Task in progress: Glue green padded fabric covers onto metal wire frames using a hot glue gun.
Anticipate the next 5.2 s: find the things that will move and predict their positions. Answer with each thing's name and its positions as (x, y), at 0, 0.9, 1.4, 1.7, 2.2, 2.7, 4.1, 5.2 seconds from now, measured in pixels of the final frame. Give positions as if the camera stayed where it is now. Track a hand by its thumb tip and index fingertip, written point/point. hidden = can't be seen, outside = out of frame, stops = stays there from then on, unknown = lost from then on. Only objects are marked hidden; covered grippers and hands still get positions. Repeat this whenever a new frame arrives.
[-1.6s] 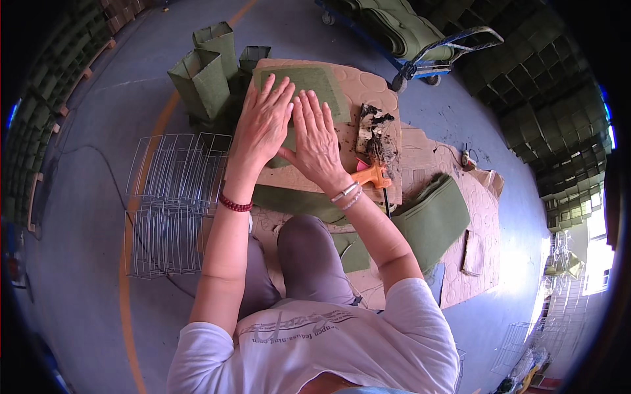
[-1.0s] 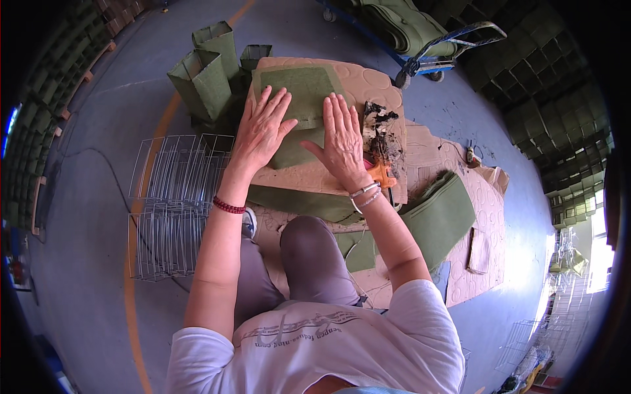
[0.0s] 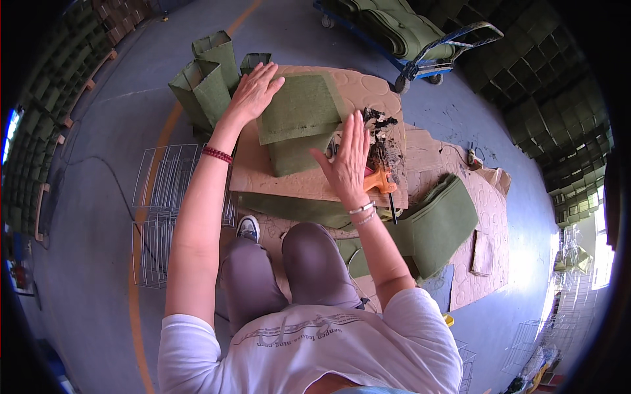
orange hot glue gun: (381, 176) (377, 182) (391, 179) (401, 178) (401, 183) (381, 176) (383, 171) (400, 170)
left hand: (281, 80)/(273, 66) (331, 130)/(313, 101) (327, 141)/(316, 114) (331, 147)/(316, 119) (327, 141)/(309, 113) (326, 146)/(310, 116) (324, 145)/(306, 113) (314, 155)/(314, 120)
right hand: (313, 153)/(348, 116) (365, 182)/(367, 194) (368, 172)/(375, 173) (382, 182)/(386, 179) (397, 191)/(386, 188) (376, 183)/(364, 186) (378, 176)/(365, 185) (397, 171)/(385, 176)

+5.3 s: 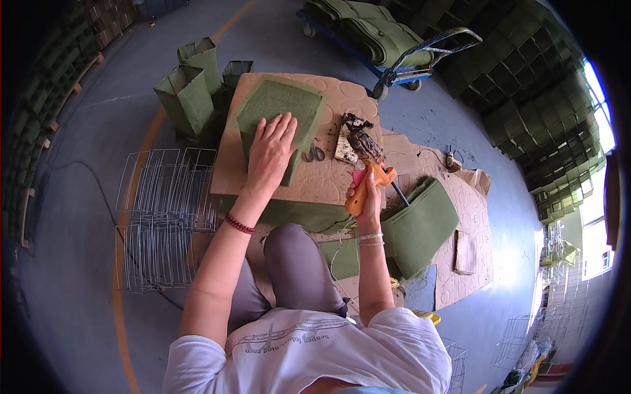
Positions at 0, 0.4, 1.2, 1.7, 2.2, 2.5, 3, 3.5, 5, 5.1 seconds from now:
orange hot glue gun: (376, 170) (374, 164) (363, 150) (364, 153) (359, 140) (361, 153) (360, 126) (370, 152) (308, 184) (308, 182)
left hand: (292, 147)/(293, 119) (304, 141)/(300, 126) unknown
right hand: (372, 173)/(360, 177) (377, 171)/(363, 177) (363, 155)/(352, 164) (365, 157)/(353, 167) (361, 145)/(349, 155) (361, 159)/(350, 168) (360, 128)/(349, 139) (374, 156)/(361, 165) (294, 199)/(290, 190) (294, 197)/(290, 189)

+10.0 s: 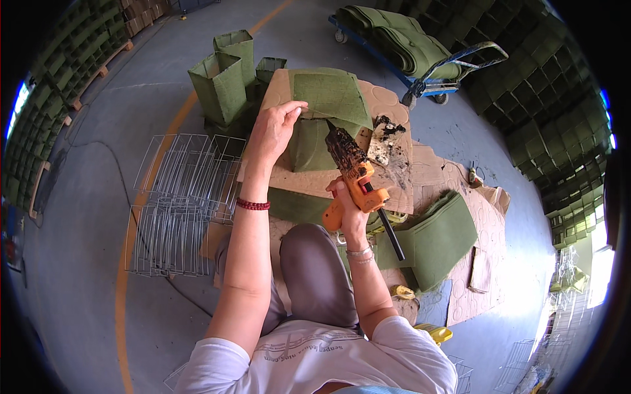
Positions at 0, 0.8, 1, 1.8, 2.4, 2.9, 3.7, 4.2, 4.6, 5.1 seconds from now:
green fabric-covered box frame: (323, 113) (319, 117) (318, 120) (319, 123) (323, 122) (324, 125) (322, 128) stops
orange hot glue gun: (357, 177) (368, 177) (373, 176) (385, 176) (393, 174) (401, 173) (397, 173) (392, 172) (392, 173) (386, 172)
left hand: (299, 109)/(302, 105) (300, 106)/(302, 102) (301, 105)/(304, 99) (302, 101)/(308, 97) (309, 96)/(308, 95) (312, 91)/(310, 90) (313, 90)/(307, 97) (312, 92)/(303, 102) (311, 92)/(307, 98) (312, 94)/(303, 107)
right hand: (338, 185)/(337, 181) (350, 182)/(349, 179) (356, 180)/(354, 177) (368, 179)/(367, 175) (378, 177)/(376, 176) (387, 174)/(383, 175) (383, 174)/(379, 176) (378, 174)/(374, 174) (376, 175)/(375, 173) (369, 176)/(369, 170)

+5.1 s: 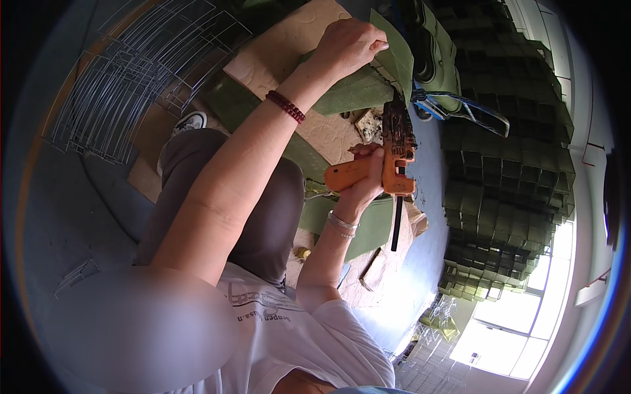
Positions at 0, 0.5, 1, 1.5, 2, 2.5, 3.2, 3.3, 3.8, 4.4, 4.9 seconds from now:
green fabric-covered box frame: (365, 79) (364, 78) (364, 78) (363, 77) (361, 76) (358, 75) (364, 73) (364, 73) (366, 73) (376, 71) (380, 75)
orange hot glue gun: (394, 158) (394, 157) (387, 151) (382, 146) (380, 145) (377, 139) (386, 162) (389, 162) (397, 172) (373, 178) (350, 139)
left hand: (385, 45)/(366, 47) (383, 45)/(364, 47) (385, 45)/(368, 47) (382, 44)/(375, 44) (382, 47)/(376, 43) (379, 45)/(372, 44) (373, 46)/(367, 42) (373, 46)/(367, 43) (378, 47)/(372, 44) (353, 32)/(347, 29) (363, 39)/(352, 45)
right hand: (378, 150)/(378, 145) (377, 150)/(376, 145) (369, 145)/(369, 139) (362, 139)/(361, 133) (359, 138)/(356, 133) (356, 133)/(353, 128) (373, 156)/(371, 150) (376, 157)/(374, 151) (394, 172)/(387, 158) (381, 181)/(374, 165) (360, 141)/(358, 127)

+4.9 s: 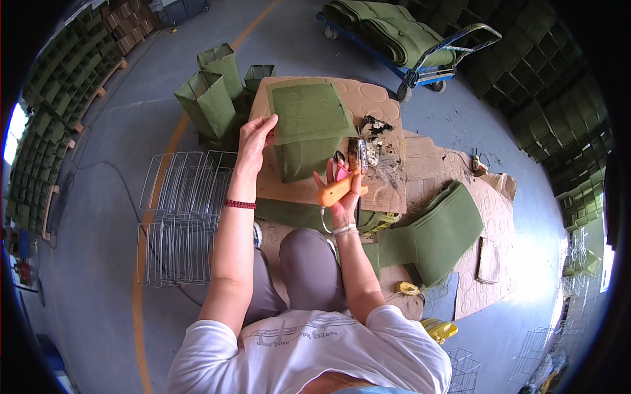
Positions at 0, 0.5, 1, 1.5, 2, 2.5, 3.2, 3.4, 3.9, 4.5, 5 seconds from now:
orange hot glue gun: (352, 179) (394, 175) (400, 161) (391, 164) (376, 182) (364, 195) (366, 194) (381, 180) (389, 166) (364, 196) (388, 167)
left hand: (276, 116)/(276, 126) (285, 149)/(278, 142) (301, 164)/(310, 155) stops
right hand: (363, 175)/(351, 166) (402, 170)/(388, 163) (414, 157)/(393, 156) (404, 160)/(384, 161) (387, 182)/(369, 182) (376, 195)/(357, 196) (377, 195)/(358, 197) (391, 179)/(374, 173) (400, 163)/(383, 156) (375, 197)/(358, 199) (397, 164)/(380, 157)

